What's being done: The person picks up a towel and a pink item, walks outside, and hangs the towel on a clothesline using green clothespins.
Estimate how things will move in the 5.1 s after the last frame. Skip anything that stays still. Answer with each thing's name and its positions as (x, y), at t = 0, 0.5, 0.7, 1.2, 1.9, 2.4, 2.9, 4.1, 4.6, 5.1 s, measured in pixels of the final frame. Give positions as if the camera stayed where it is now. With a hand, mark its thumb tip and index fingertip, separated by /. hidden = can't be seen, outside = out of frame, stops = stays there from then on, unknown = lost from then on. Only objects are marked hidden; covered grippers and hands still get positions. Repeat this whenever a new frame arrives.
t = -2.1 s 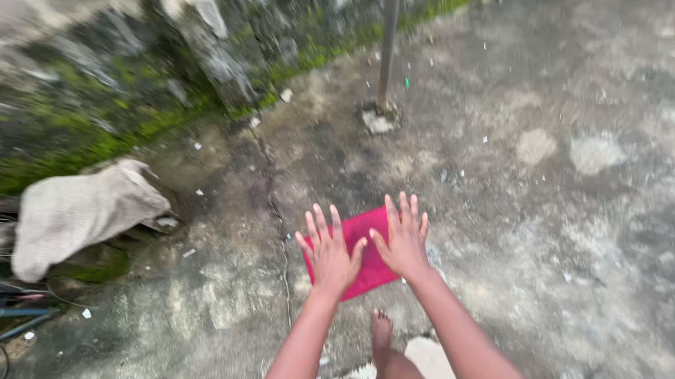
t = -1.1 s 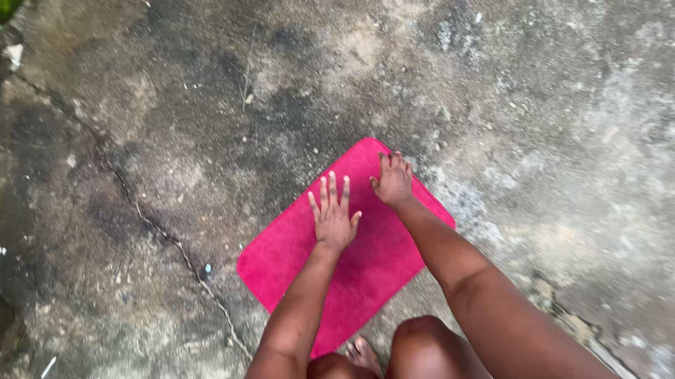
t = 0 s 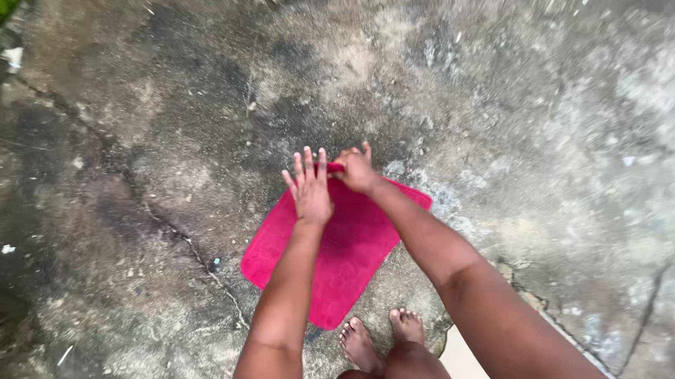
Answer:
pink mat: (335, 247) hidden hidden hidden outside outside outside hidden hidden hidden
left hand: (321, 197)/(321, 150) (61, 329)/(46, 314) outside outside outside outside outside unknown
right hand: (333, 178)/(334, 175) (109, 300)/(67, 303) outside outside outside outside outside unknown

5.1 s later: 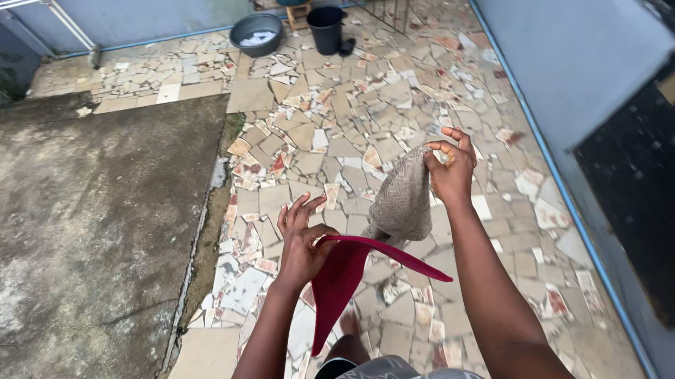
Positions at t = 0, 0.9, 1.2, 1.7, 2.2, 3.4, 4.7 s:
pink mat: (346, 272) (317, 51) (320, 5) outside outside outside outside
beige knitted cloth: (404, 200) (357, 24) outside outside outside outside outside
left hand: (334, 245)/(335, 239) (312, 36)/(313, 29) outside outside outside outside outside
right hand: (425, 155)/(427, 146) outside outside outside outside outside outside

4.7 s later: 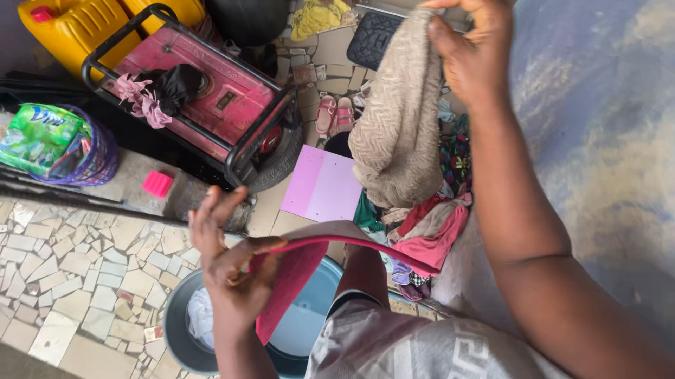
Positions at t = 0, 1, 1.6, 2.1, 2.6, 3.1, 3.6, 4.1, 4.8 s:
pink mat: (306, 258) (287, 15) outside outside outside outside outside stops
beige knitted cloth: (399, 116) hidden (295, 52) (298, 62) stops
left hand: (275, 257)/(280, 242) (256, 37)/(250, 10) outside outside outside outside outside outside outside

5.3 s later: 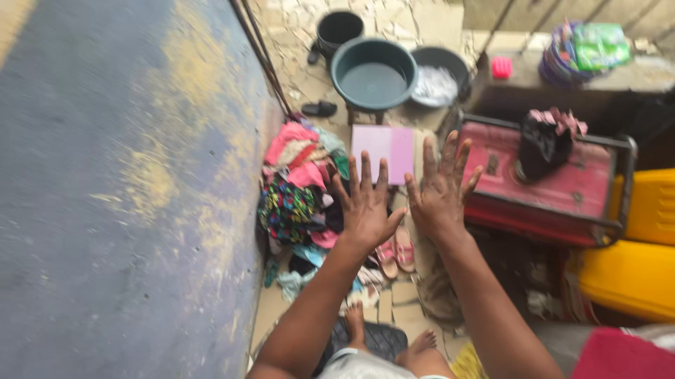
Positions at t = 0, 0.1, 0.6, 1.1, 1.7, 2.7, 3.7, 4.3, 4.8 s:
left hand: (407, 213)/(382, 159) (380, 201)/(353, 148) (332, 144)/(303, 93) (314, 40)/outside outside outside outside outside outside
right hand: (407, 178)/(428, 141) (375, 163)/(393, 125) (313, 100)/(326, 62) outside outside outside outside outside outside

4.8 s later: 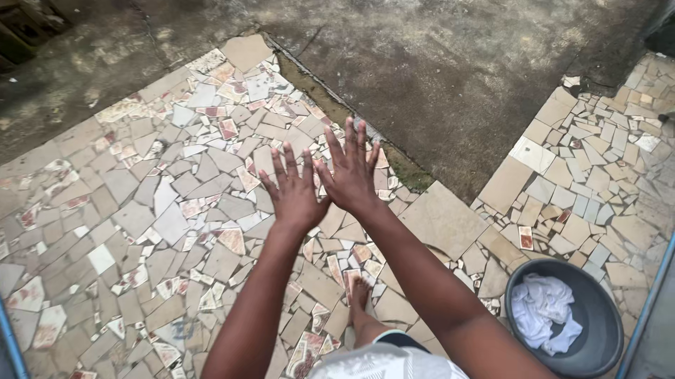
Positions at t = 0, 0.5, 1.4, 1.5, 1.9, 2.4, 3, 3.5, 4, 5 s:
left hand: (334, 195)/(305, 149) (352, 51)/(336, 13) outside outside outside outside outside outside outside outside
right hand: (317, 162)/(329, 127) (347, 27)/outside outside outside outside outside outside outside outside outside

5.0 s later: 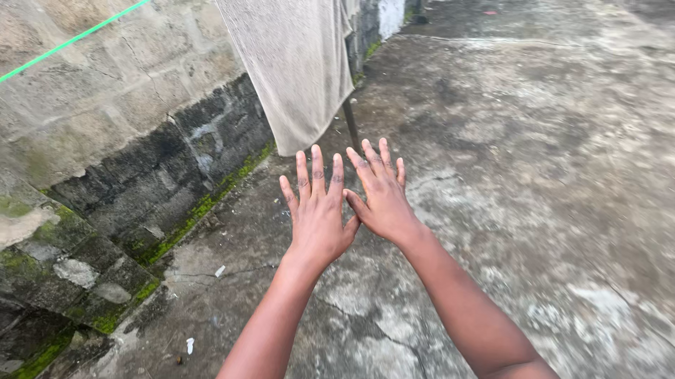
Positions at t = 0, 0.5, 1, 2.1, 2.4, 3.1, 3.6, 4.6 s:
grey-brown towel: (293, 68) (293, 68) (293, 68) outside (264, 8) (250, 55) (308, 126) (416, 114)
green clothespin: hidden hidden hidden outside outside (357, 89) (387, 67) (422, 43)
left hand: (355, 215)/(335, 156) (333, 65)/(325, 22) outside outside outside (336, 58)/(324, 51) (381, 112)/(374, 129) (421, 70)/(404, 68)
right hand: (345, 193)/(349, 149) (330, 57)/(330, 23) outside outside outside (347, 87)/(348, 84) (381, 70)/(375, 70) (415, 45)/(412, 47)

